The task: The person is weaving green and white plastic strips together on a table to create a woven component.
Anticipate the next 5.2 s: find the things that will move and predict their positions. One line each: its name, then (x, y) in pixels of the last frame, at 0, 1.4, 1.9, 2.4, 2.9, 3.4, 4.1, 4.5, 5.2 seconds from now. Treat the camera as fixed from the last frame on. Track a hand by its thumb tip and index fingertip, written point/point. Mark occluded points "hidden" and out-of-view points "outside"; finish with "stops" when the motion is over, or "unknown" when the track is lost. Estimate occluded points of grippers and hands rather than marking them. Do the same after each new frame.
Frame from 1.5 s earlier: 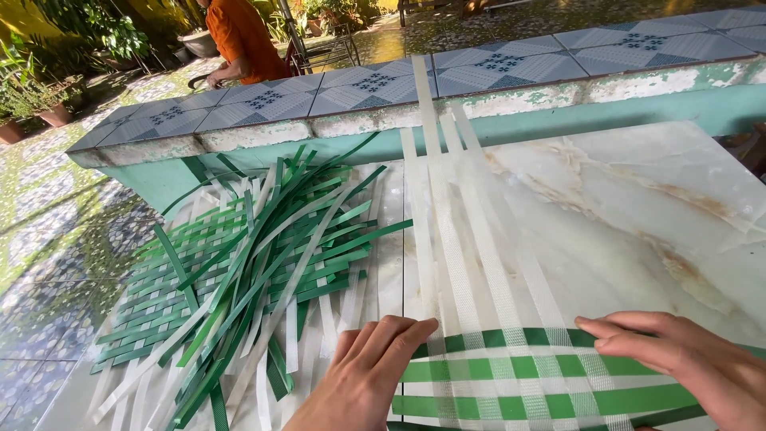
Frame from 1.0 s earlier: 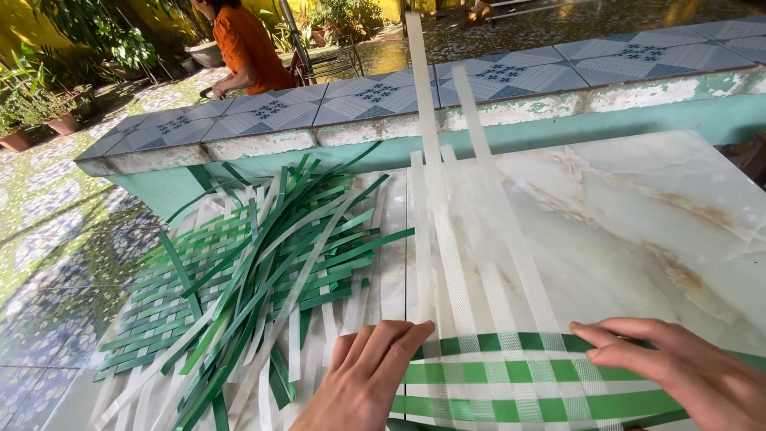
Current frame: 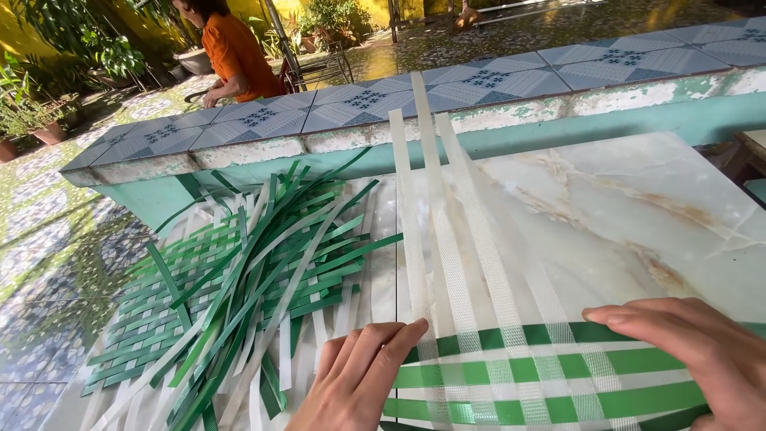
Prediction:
small green and white woven lattice: (505, 382) (490, 350) (493, 352) (490, 360) (486, 366) (484, 368) stops
left hand: outside/(426, 326) (446, 395)/(447, 326) (448, 413)/(444, 326) (448, 413)/(442, 328) outside/(436, 338) (437, 429)/(438, 332) outside/(428, 327) (435, 425)/(425, 337) (443, 424)/(429, 339)
right hand: outside/(608, 305) (549, 428)/(520, 313) (563, 404)/(523, 305) (565, 402)/(526, 299) (565, 426)/(529, 314) outside/(525, 316) outside/(532, 324) outside/(533, 327) outside/(540, 326)

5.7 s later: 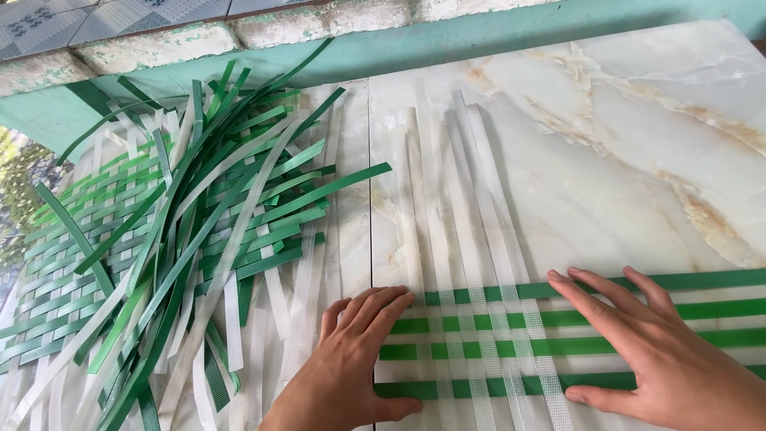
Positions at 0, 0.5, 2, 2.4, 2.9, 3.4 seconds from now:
left hand: (424, 407)/(416, 297) (414, 426)/(365, 285) (416, 409)/(400, 308) (420, 405)/(411, 274) (428, 398)/(415, 283) (426, 407)/(417, 286)
right hand: (565, 394)/(547, 277) (587, 418)/(576, 267) (578, 373)/(551, 274) (576, 387)/(541, 269) (579, 378)/(552, 260) (579, 386)/(543, 268)

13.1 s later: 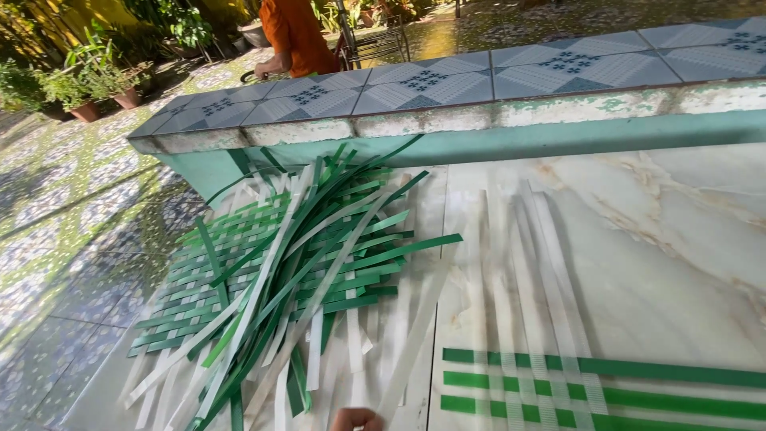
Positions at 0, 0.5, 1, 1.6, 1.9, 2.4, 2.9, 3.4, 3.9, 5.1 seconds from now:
small green and white woven lattice: (529, 397) (529, 397) (529, 397) (546, 399) (541, 402) (543, 401) (539, 401) (540, 401) (541, 403) (552, 398)
translucent white plastic strip: hidden hidden outside (573, 365) (568, 365) (549, 354) (547, 366) (549, 368) (562, 354) outside

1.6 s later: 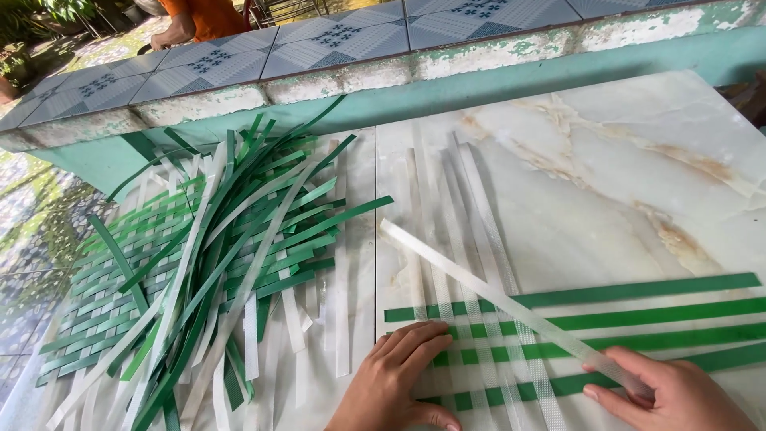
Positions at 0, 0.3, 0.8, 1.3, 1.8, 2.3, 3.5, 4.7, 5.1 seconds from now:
translucent white plastic strip: (509, 305) (505, 306) (485, 300) (483, 311) (486, 313) (497, 297) (697, 157) (586, 150) (595, 154)
left hand: (462, 427)/(452, 338) (468, 391)/(469, 340) (464, 395)/(469, 343) (461, 377)/(467, 344) (518, 355)/(486, 342) (534, 371)/(505, 308) (540, 374)/(513, 317) (543, 392)/(519, 335) (542, 392)/(518, 333)
right hand: (594, 394)/(595, 378) (587, 398)/(599, 381) (570, 393)/(558, 292) (564, 385)/(551, 295) (563, 382)/(551, 294) (564, 361)/(550, 296) (692, 258)/(666, 243) (569, 259)/(569, 266) (586, 258)/(586, 269)

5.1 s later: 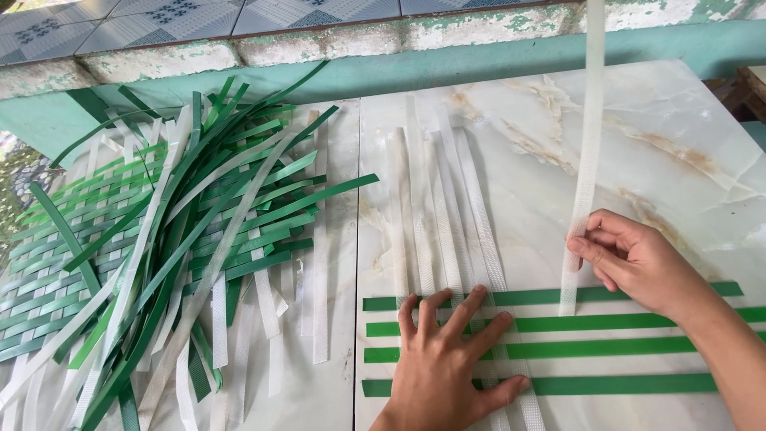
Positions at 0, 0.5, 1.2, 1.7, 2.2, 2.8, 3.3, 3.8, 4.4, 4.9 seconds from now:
translucent white plastic strip: (591, 138) (598, 140) (553, 190) (550, 199) (560, 210) (558, 218) (531, 236) (534, 244) (521, 269) (510, 269)
right hand: (574, 244)/(573, 256) (589, 251)/(591, 263) (565, 258)/(562, 221) (565, 263)/(565, 227) (573, 286)/(584, 294) (575, 304)/(588, 310) (576, 309)/(597, 312) (573, 364)/(542, 273) (553, 359)/(525, 298) (538, 366)/(513, 305)

